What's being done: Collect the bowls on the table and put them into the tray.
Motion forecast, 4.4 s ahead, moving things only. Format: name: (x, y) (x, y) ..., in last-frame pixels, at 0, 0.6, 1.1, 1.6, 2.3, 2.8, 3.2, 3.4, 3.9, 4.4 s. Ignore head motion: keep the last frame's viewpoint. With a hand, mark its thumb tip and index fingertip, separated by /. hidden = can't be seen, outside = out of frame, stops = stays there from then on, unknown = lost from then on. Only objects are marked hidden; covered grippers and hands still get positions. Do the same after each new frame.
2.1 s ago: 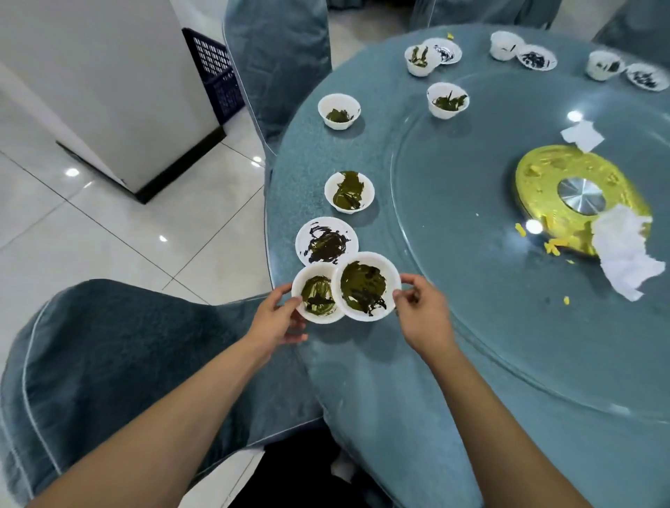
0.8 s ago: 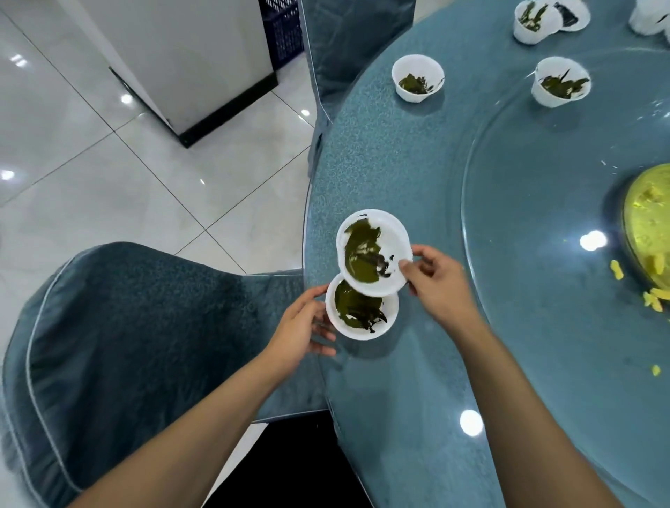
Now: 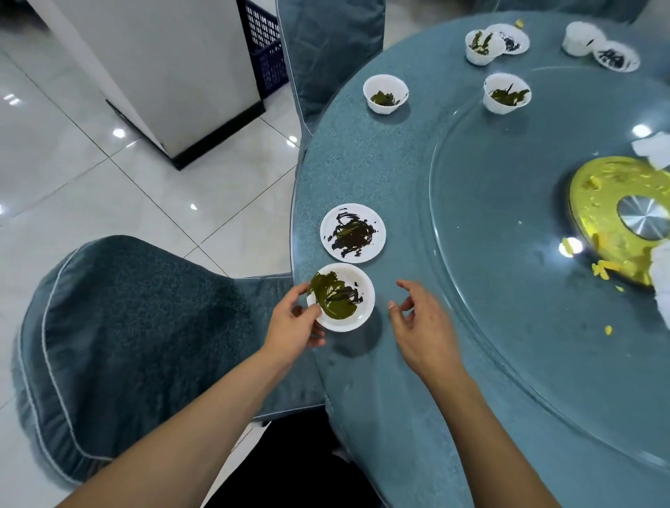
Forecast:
white bowl stack (bottom bowl): (341, 301) (168, 343) outside outside outside (127, 8) (223, 15) (279, 16) (350, 26) (420, 43)
white bowl with green-smeared rim: (341, 296) (166, 339) outside outside outside (123, 2) (222, 7) (279, 9) (352, 19) (423, 35)
white bowl with green residue: (385, 93) (385, 93) (385, 93) (385, 93) (385, 93) (385, 93) (385, 93) (385, 93) (386, 93) (415, 84)
left hand: (318, 310)/(311, 285) (133, 358)/(120, 332) outside outside outside (103, 3)/outside (205, 6)/outside (265, 7)/outside (338, 20)/(348, 12) (408, 38)/(417, 30)
right hand: (392, 303)/(398, 283) (256, 326)/(256, 296) (5, 351)/(7, 313) outside (82, 118)/(97, 98) (178, 60)/(195, 46) (263, 67)/(281, 58) (323, 78)/(340, 75) (384, 92)/(396, 100) (425, 91)/(427, 84)

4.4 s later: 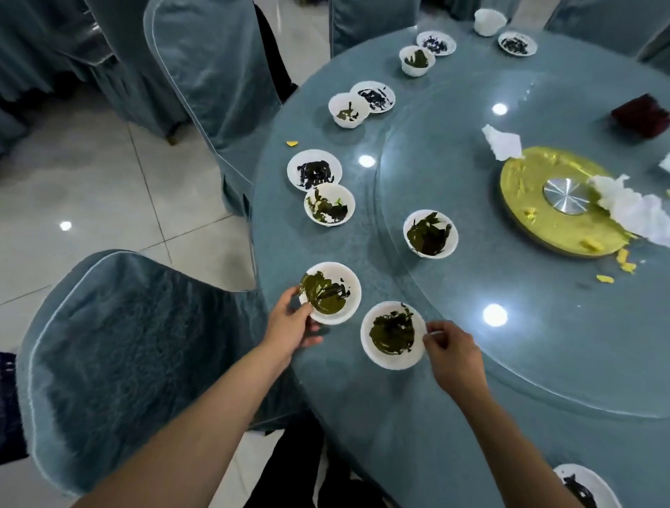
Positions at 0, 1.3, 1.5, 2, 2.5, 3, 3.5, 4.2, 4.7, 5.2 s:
white bowl stack (bottom bowl): (330, 295) (334, 273) (338, 269) (339, 271) (340, 268) (337, 279) (238, 355) outside outside outside
white bowl with green residue: (394, 334) (334, 273) hidden hidden hidden hidden hidden hidden hidden hidden
white bowl with dark green residue: (430, 234) (358, 243) (339, 266) (340, 270) hidden hidden hidden hidden hidden hidden
white bowl with green and black specks: (329, 204) (329, 204) (329, 204) (328, 205) (340, 265) (336, 277) (239, 348) outside outside outside
left hand: (311, 305)/(304, 287) (300, 262)/(316, 264) (298, 262)/(317, 261) (301, 267)/(316, 261) (308, 269)/(318, 263) (318, 286)/(313, 270) (213, 374)/(209, 358) outside outside outside
right hand: (429, 338)/(423, 333) (382, 255)/(381, 246) (362, 258)/(364, 256) (349, 210)/(354, 203) (366, 256)/(362, 248) (387, 287)/(391, 265) (303, 334)/(296, 302) outside outside (92, 188)/(98, 163)

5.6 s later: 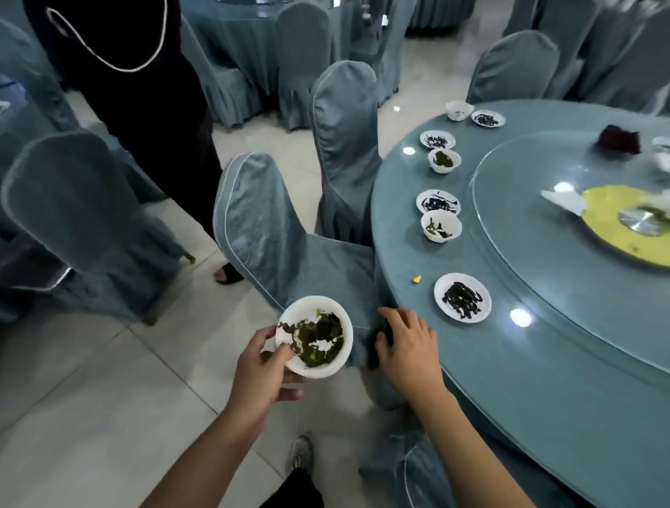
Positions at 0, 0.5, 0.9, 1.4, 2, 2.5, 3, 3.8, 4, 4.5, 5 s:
white bowl stack (bottom bowl): (314, 338) (349, 258) (379, 224) (393, 197) (395, 174) (402, 168) (402, 168) (403, 174) (397, 177) (349, 185) (265, 181)
white bowl with green and black specks: (314, 336) (349, 256) (379, 222) (393, 196) (395, 173) hidden hidden hidden hidden hidden hidden
white bowl with light residue: (441, 226) (441, 226) (441, 226) (439, 225) (417, 156) (402, 170) (402, 170) hidden hidden hidden hidden
white bowl with green residue: (444, 160) (444, 160) (444, 160) (444, 160) (444, 160) (444, 160) (428, 151) (402, 183) (396, 187) (347, 196) (267, 192)
left hand: (290, 348)/(289, 330) (330, 258)/(332, 247) (364, 224)/(366, 215) (380, 197)/(379, 191) (387, 166)/(388, 172) (387, 161)/(390, 166) (383, 162)/(389, 165) (393, 175)/(388, 171) (386, 177)/(384, 173) (336, 186)/(334, 181) (251, 182)/(246, 178)
right hand: (382, 340)/(383, 316) (406, 283)/(411, 268) (437, 241)/(443, 231) (455, 230)/(457, 230) (433, 157)/(433, 155) (445, 154)/(454, 161) (439, 147)/(437, 143) (428, 168)/(432, 163) (426, 170)/(429, 165) (386, 181)/(388, 170) (308, 181)/(307, 169)

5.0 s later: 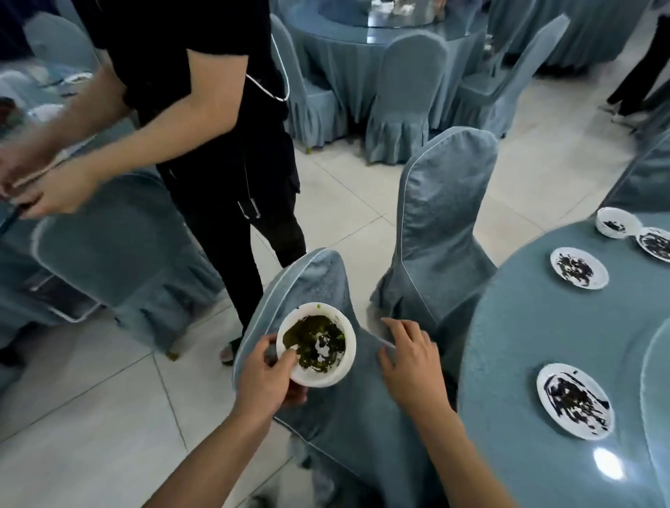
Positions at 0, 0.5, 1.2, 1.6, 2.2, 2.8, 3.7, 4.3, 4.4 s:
white bowl stack (bottom bowl): (316, 347) (202, 356) (215, 265) (244, 204) (309, 140) (405, 96) (523, 83) (595, 109) (604, 112)
white bowl with green residue: (316, 345) (213, 352) (222, 266) (249, 209) (313, 147) (408, 104) (524, 91) (595, 115) (604, 118)
left hand: (295, 347)/(290, 335) (176, 357)/(177, 343) (192, 267)/(189, 258) (225, 201)/(227, 194) (295, 136)/(299, 132) (394, 89)/(396, 88) (519, 76)/(523, 76) (596, 101)/(603, 103) (607, 105)/(614, 106)
right hand: (381, 347)/(384, 322) (268, 347)/(275, 321) (280, 273)/(282, 254) (290, 220)/(299, 208) (342, 156)/(351, 148) (431, 115)/(441, 110) (531, 113)/(544, 112) (586, 139)/(599, 144) (593, 141)/(605, 147)

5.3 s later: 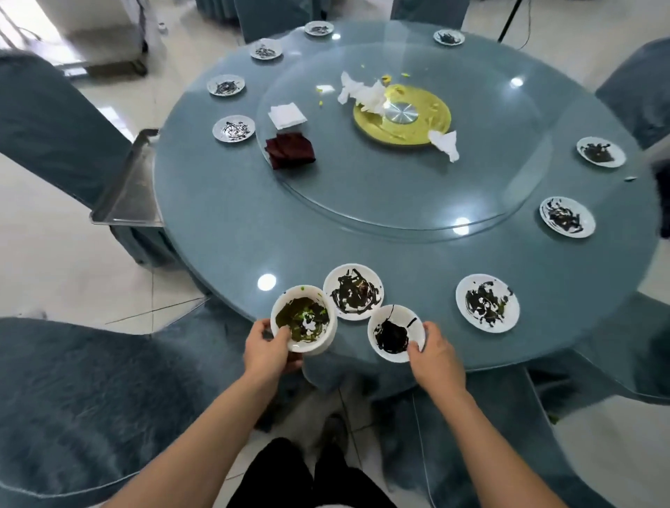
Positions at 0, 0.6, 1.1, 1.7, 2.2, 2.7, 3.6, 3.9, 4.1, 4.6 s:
white bowl stack (bottom bowl): (305, 323) (291, 293) (294, 295) (287, 302) (284, 308) (224, 329) outside outside outside outside
white bowl with green residue: (304, 318) (291, 291) hidden hidden hidden hidden hidden hidden hidden hidden
white bowl with black sauce: (396, 332) (339, 266) (296, 292) (288, 300) (285, 308) (226, 327) outside outside outside outside
left hand: (285, 327)/(281, 322) (277, 298)/(272, 293) (265, 293)/(275, 298) (278, 307)/(272, 310) (271, 323)/(265, 310) (203, 337)/(195, 318) outside outside outside outside
right hand: (412, 342)/(420, 332) (366, 271)/(364, 263) (321, 282)/(318, 265) (311, 291)/(311, 279) (317, 283)/(320, 272) (273, 294)/(274, 275) outside outside outside outside

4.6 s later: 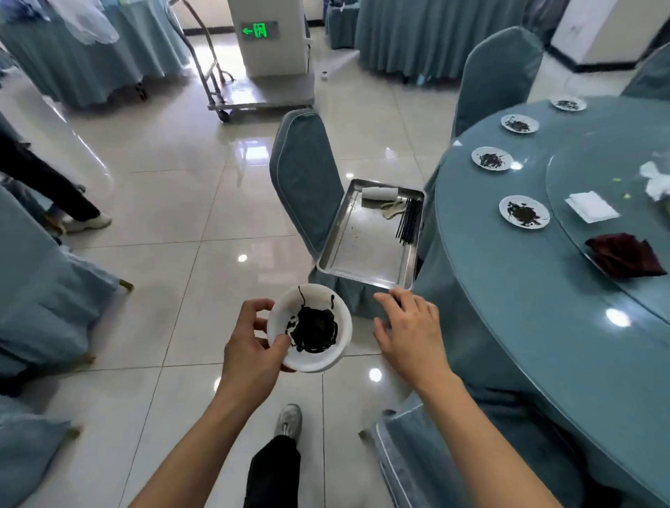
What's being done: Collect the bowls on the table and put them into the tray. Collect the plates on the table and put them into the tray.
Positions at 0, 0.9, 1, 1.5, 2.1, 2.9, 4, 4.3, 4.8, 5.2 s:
white bowl stack (bottom bowl): (310, 330) (355, 206) (359, 204) (366, 213) (367, 213) (361, 211) stops
white bowl with black sauce: (310, 327) (355, 203) (360, 201) (367, 210) (367, 211) (362, 209) stops
white plate with brown streaks: (492, 158) (492, 158) (492, 158) (492, 158) (492, 158) (492, 158) (490, 158) (488, 160) (467, 180) (434, 170)
white plate with dark sauce patch: (523, 212) (523, 212) (523, 212) (523, 212) (523, 212) (523, 212) (523, 212) (523, 212) (515, 212) (484, 171)
left hand: (285, 334)/(278, 305) (343, 194)/(344, 178) (349, 192)/(349, 177) (360, 206)/(360, 194) (363, 205)/(361, 197) (395, 169)/(399, 167) (479, 159)/(470, 169) (472, 166)/(470, 164) (447, 182)/(447, 181) (414, 173)/(413, 172)
right hand: (382, 321)/(381, 299) (401, 203)/(407, 193) (403, 198)/(408, 188) (396, 206)/(399, 201) (387, 210)/(390, 205) (436, 175)/(443, 170) (534, 233)/(543, 230) (532, 228)/(542, 228) (527, 229)/(529, 229) (499, 186)/(502, 181)

